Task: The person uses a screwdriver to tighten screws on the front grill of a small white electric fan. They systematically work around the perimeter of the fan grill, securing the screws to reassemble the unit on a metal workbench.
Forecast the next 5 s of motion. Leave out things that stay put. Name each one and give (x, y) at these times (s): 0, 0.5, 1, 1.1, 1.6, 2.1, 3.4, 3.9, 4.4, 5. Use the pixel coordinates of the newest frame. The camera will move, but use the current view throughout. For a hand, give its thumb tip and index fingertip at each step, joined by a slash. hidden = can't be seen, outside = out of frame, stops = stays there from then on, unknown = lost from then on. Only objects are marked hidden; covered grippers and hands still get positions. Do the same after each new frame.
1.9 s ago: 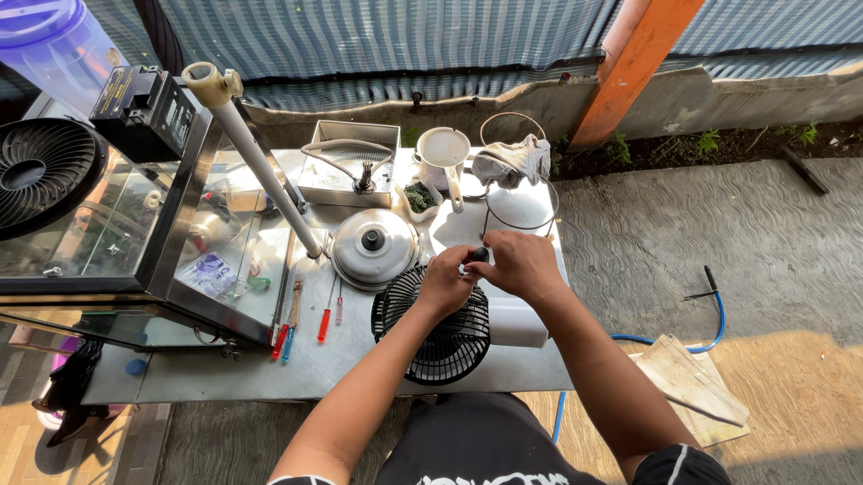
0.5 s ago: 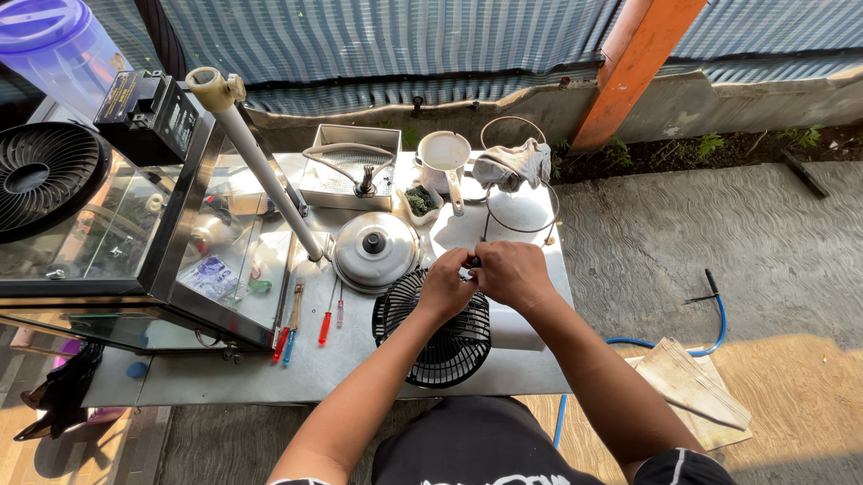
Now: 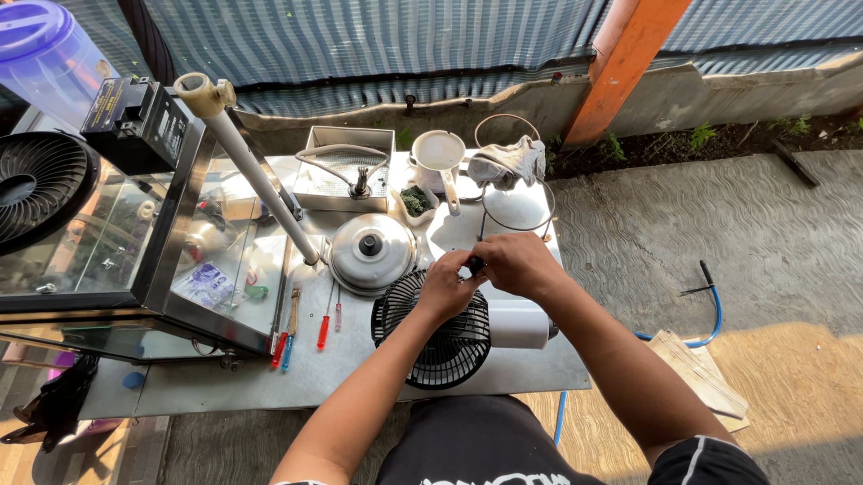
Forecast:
small white fan with black grill: (453, 327) (453, 327) (453, 327) (453, 327) (453, 327) (453, 327) (451, 327) (462, 324) (476, 318) (482, 318)
screwdriver with dark blue handle: (476, 265) (477, 263) (474, 261) (474, 262) (479, 267) (480, 266) (472, 283) (478, 289) (475, 282) (491, 276)
left hand: (487, 275)/(478, 269) (486, 274)/(475, 262) (486, 274)/(474, 261) (487, 276)/(477, 261) (490, 280)/(474, 268) (488, 280)/(473, 262) (476, 303)/(460, 274) (477, 298)/(454, 275) (474, 289)/(455, 271) (466, 284)/(458, 273)
right hand: (486, 267)/(482, 264) (486, 271)/(489, 265) (470, 276)/(488, 263) (472, 275)/(488, 262) (485, 277)/(483, 266) (484, 275)/(486, 265) (484, 278)/(494, 280) (492, 277)/(503, 279) (485, 276)/(492, 273) (491, 259)/(503, 263)

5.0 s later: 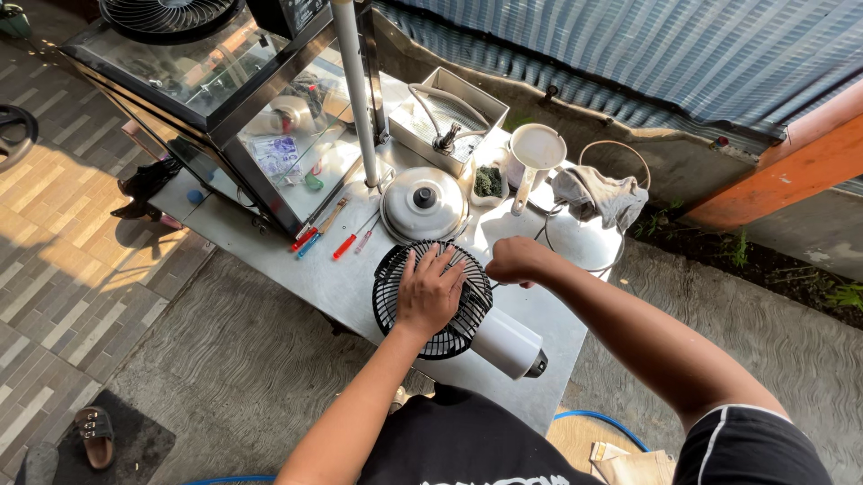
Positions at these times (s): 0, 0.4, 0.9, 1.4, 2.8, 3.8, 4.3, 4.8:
small white fan with black grill: (453, 311) (456, 314) (460, 315) (460, 315) (453, 313) (434, 305) (422, 304) (416, 303)
screwdriver with dark blue handle: (494, 284) (480, 280) (496, 286) (495, 286) hidden hidden (478, 286) (469, 289)
left hand: (463, 276)/(464, 263) (464, 275)/(462, 263) (461, 276)/(461, 264) (460, 275)/(460, 264) (457, 277)/(456, 265) (447, 276)/(440, 266) (441, 277)/(436, 267) (436, 276)/(432, 269)
right hand: (503, 270)/(512, 281) (489, 284)/(485, 277) (514, 274)/(513, 272) (505, 282)/(487, 272) (508, 276)/(514, 281) (498, 277)/(496, 281) (499, 285)/(495, 277) (494, 285)/(493, 287)

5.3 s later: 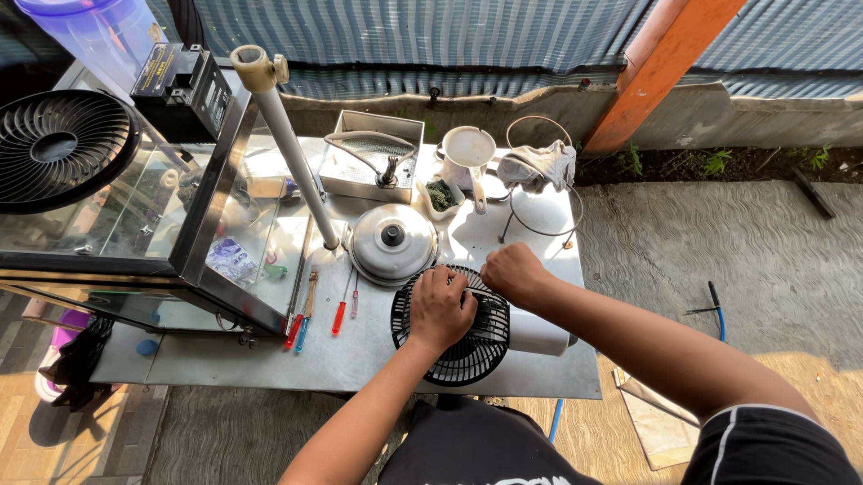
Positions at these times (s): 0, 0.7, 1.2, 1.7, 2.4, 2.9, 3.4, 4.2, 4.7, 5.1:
right hand: (505, 276)/(506, 277) (513, 271)/(516, 283) (501, 273)/(504, 274) (510, 274)/(519, 278) (511, 280)/(510, 277) (501, 267)/(497, 264) (512, 274)/(516, 267) (501, 272)/(514, 262) (499, 277)/(503, 272) (512, 267)/(517, 260)

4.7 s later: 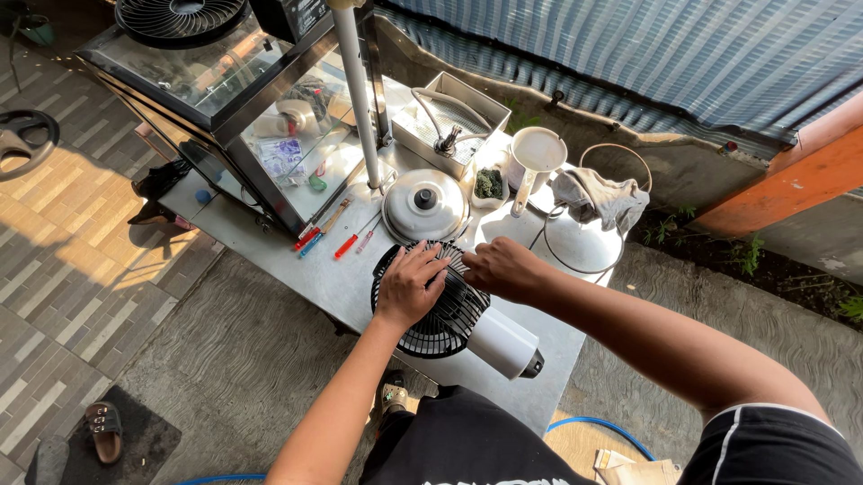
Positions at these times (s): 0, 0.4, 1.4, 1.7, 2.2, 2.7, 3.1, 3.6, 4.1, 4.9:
left hand: (445, 272)/(447, 260) (442, 271)/(443, 256) (511, 295)/(516, 285) (501, 287)/(511, 282) (403, 272)/(405, 262) (273, 271)/(273, 261) (206, 247)/(205, 235) (187, 164)/(183, 147) (194, 101)/(193, 73) (200, 115)/(210, 85)
right hand: (478, 278)/(485, 275) (493, 274)/(503, 270) (539, 308)/(542, 292) (548, 296)/(549, 284) (505, 265)/(481, 253) (359, 247)/(326, 232) (275, 231)/(263, 216) (243, 139)/(238, 130) (228, 93)/(224, 77) (223, 92)/(225, 88)

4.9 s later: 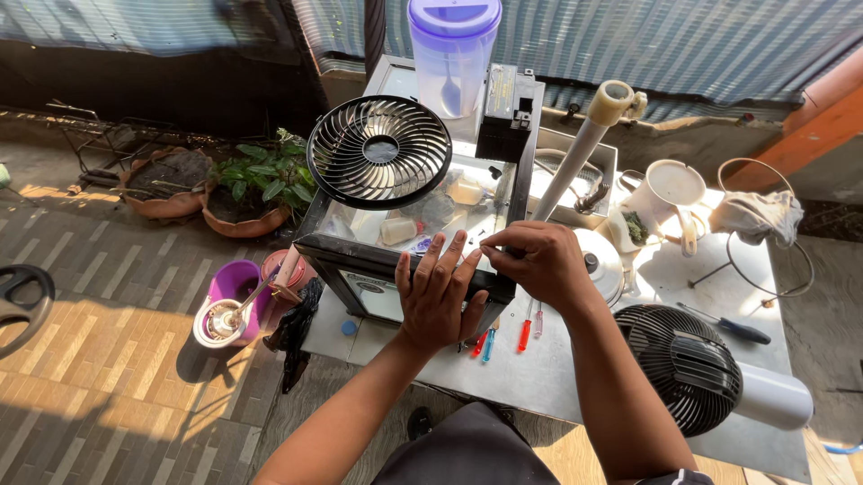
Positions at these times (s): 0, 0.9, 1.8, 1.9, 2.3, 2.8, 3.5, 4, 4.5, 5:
small white fan with black grill: (701, 376) (701, 376) (701, 376) (701, 376) (701, 376) (701, 376) (699, 362) (704, 364) (687, 356) (682, 353)
screwdriver with dark blue handle: (727, 325) (727, 325) (727, 325) (727, 325) (727, 325) (727, 321) (687, 316) (672, 299) (675, 308) (679, 300)
left hand: (482, 288)/(474, 249) (655, 364)/(665, 358) (831, 424)/(841, 422) (818, 405)/(826, 403) (788, 353)/(784, 351) (738, 305)/(726, 301) (672, 315)/(662, 315) (680, 330)/(667, 329) (721, 347)/(708, 344) (727, 355)/(716, 352)
right hand: (487, 250)/(486, 246) (644, 342)/(641, 337) (836, 427)/(819, 407) (835, 412)/(821, 392) (851, 369)/(840, 355) (768, 325)/(761, 310) (711, 329)/(702, 328) (694, 308)/(683, 309) (707, 309)/(696, 327) (709, 306)/(690, 315)

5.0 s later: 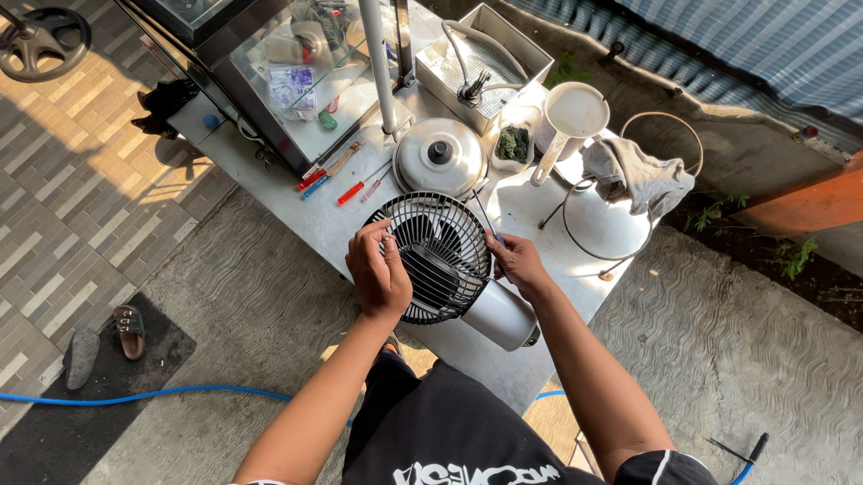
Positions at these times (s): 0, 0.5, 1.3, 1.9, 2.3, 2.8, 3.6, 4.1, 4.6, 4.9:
screwdriver with dark blue handle: (498, 237) (506, 237) (515, 245) (490, 275) (478, 289) (471, 292) (468, 284) (482, 278) (484, 290) (476, 298)
left hand: (390, 240)/(391, 237) (407, 216)/(402, 213) (448, 224)/(444, 220) (439, 225)/(437, 224) (433, 230)/(435, 231) (429, 232)/(430, 237) (424, 253)/(421, 255) (431, 284)/(425, 278) (432, 313)/(427, 262) (428, 320)/(428, 266)
right hand: (487, 236)/(479, 245) (489, 238)/(489, 242) (524, 261)/(533, 249) (496, 290)/(505, 284) (482, 305)/(492, 300) (474, 309)/(484, 304) (462, 294)/(496, 283) (480, 285)/(509, 259) (476, 300)/(492, 268) (463, 309)/(473, 276)

